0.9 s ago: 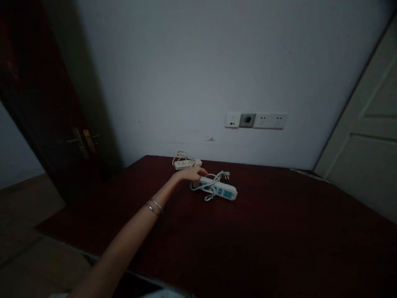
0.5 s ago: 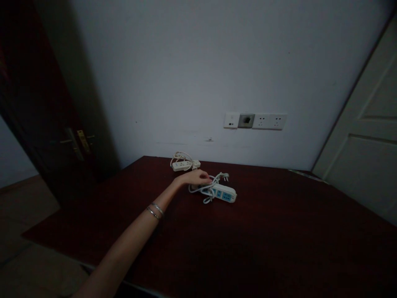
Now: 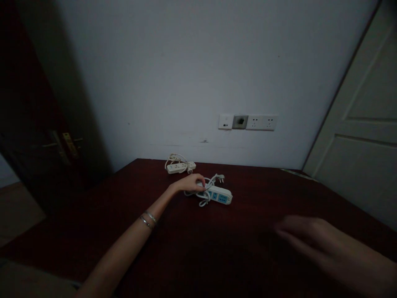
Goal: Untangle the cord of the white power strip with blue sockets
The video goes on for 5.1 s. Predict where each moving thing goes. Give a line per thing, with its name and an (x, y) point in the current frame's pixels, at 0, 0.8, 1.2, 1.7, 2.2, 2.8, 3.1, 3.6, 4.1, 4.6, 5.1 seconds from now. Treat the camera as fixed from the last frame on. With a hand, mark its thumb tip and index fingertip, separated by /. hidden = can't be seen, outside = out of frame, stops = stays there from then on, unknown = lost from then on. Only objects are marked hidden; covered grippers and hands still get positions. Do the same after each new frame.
white power strip with blue sockets: (214, 193) (213, 192) (212, 192) (217, 176) (217, 151) (221, 164) (217, 165) (225, 159) (229, 154) (225, 155) (229, 153)
left hand: (204, 190)/(205, 187) (200, 188)/(203, 182) (198, 189)/(201, 184) (202, 173)/(204, 168) (204, 158)/(202, 156) (203, 160)/(208, 161) (201, 156)/(202, 159) (202, 156)/(200, 155) (206, 159)/(198, 152) (203, 162)/(196, 149) (202, 162)/(197, 151)
right hand: (272, 223)/(265, 221) (220, 175)/(217, 176) (221, 177)/(219, 178) (231, 154)/(230, 153) (239, 144)/(229, 145) (221, 156)/(220, 155) (217, 158)/(216, 157) (225, 151)/(227, 153) (232, 144)/(234, 148) (227, 147)/(229, 148) (233, 145)/(237, 143)

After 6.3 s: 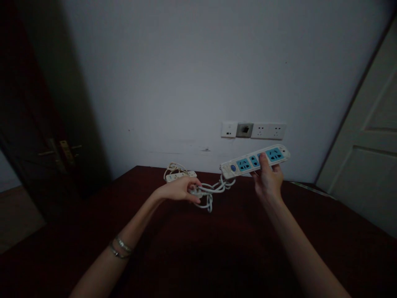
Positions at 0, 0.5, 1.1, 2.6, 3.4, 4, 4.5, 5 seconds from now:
white power strip with blue sockets: (255, 161) (253, 161) (250, 164) (246, 171) (234, 170) (238, 169) (260, 165) (276, 175)
left hand: (201, 203)/(204, 192) (208, 205)/(210, 192) (202, 190)/(202, 182) (207, 184)/(214, 189) (211, 190)/(212, 188) (214, 188)/(214, 182) (190, 169)/(200, 161) (118, 139)/(131, 133)
right hand: (261, 154)/(266, 154) (258, 153)/(261, 154) (256, 155)/(256, 156) (251, 161)/(252, 160) (234, 162)/(236, 161) (240, 160)/(241, 160) (265, 157)/(267, 157) (278, 165)/(279, 168)

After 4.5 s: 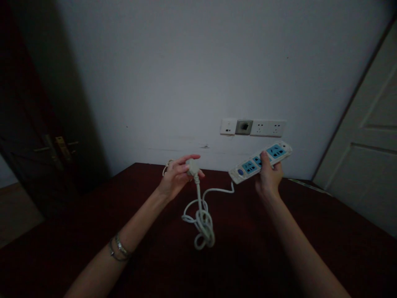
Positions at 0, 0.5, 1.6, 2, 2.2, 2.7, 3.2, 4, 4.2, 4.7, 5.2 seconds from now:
white power strip with blue sockets: (259, 161) (274, 172) (225, 208) (226, 209) (227, 211) (225, 211) (224, 219) (227, 211) stops
left hand: (189, 166)/(198, 157) (114, 135)/(128, 129) (122, 134)/(138, 127) (128, 135)/(142, 127) (132, 135)/(147, 129) (152, 141)/(163, 137) (193, 157)/(191, 150) (202, 172)/(208, 178) (203, 171)/(207, 177) (204, 171)/(206, 176) (205, 185)/(210, 177)
right hand: (264, 154)/(266, 154) (277, 162)/(277, 165) (218, 193)/(226, 197) (219, 194)/(228, 201) (220, 195)/(230, 201) (220, 186)/(222, 189) (192, 185)/(191, 180) (229, 158)/(230, 154) (232, 155)/(229, 155) (223, 164)/(220, 168) (225, 161)/(224, 164)

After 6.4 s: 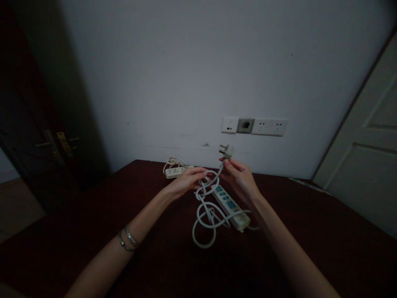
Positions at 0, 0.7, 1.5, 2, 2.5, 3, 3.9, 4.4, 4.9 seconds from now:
left hand: (209, 175)/(212, 176) (209, 172)/(212, 174) (215, 179)/(217, 179) (211, 179)/(214, 183) (207, 174)/(206, 175) (205, 175)/(204, 174) (197, 173)/(197, 175) (185, 160)/(183, 160) (176, 155)/(174, 150)
right hand: (224, 161)/(221, 160) (219, 164)/(215, 164) (219, 171)/(219, 168) (216, 181)/(214, 179) (218, 173)/(211, 172) (221, 182)/(207, 174) (213, 181)/(217, 178) (216, 184)/(221, 179) (208, 190)/(207, 181)

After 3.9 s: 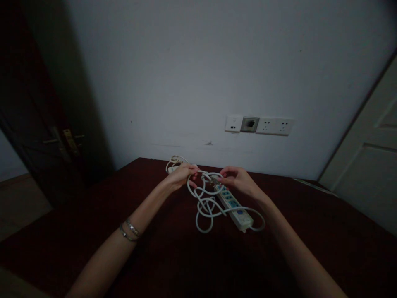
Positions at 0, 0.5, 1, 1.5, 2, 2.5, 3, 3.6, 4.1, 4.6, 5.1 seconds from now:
white power strip with blue sockets: (234, 206) (234, 206) (235, 208) (232, 206) (233, 206) (233, 206) (234, 206) (234, 210) (235, 215) (234, 214) (233, 209)
left hand: (201, 172)/(200, 174) (189, 159)/(186, 158) (180, 153)/(178, 148) (217, 174)/(219, 170) (219, 200)/(221, 194) (211, 172)/(214, 180) (213, 171)/(214, 171) (208, 167)/(203, 155) (201, 162)/(195, 151) (207, 167)/(200, 156) (203, 163)/(200, 155)
right hand: (217, 180)/(220, 177) (219, 184)/(224, 179) (212, 189)/(211, 180) (220, 160)/(215, 162) (271, 142)/(266, 141) (296, 143)/(291, 141) (246, 154)/(243, 156) (211, 183)/(221, 173) (202, 193)/(212, 179) (201, 188)/(206, 180) (214, 179)/(213, 176)

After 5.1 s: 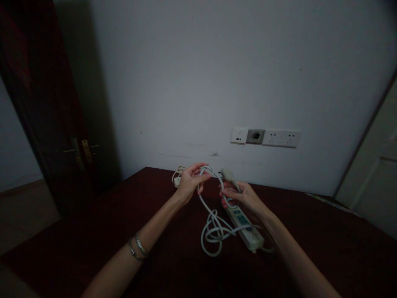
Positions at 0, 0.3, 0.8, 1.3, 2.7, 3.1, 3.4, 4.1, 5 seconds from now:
left hand: (211, 175)/(208, 166) (216, 183)/(212, 171) (218, 193)/(217, 180) (219, 198)/(220, 183) (221, 200)/(221, 182) (221, 200)/(221, 182) (221, 190)/(219, 178) (218, 190)/(213, 178) (213, 182)/(211, 169)
right hand: (222, 191)/(221, 188) (231, 186)/(235, 186) (233, 186)/(240, 187) (232, 192)/(238, 192) (228, 194)/(234, 195) (227, 192)/(233, 195) (228, 184)/(239, 186) (242, 183)/(245, 187) (237, 176)/(232, 177)

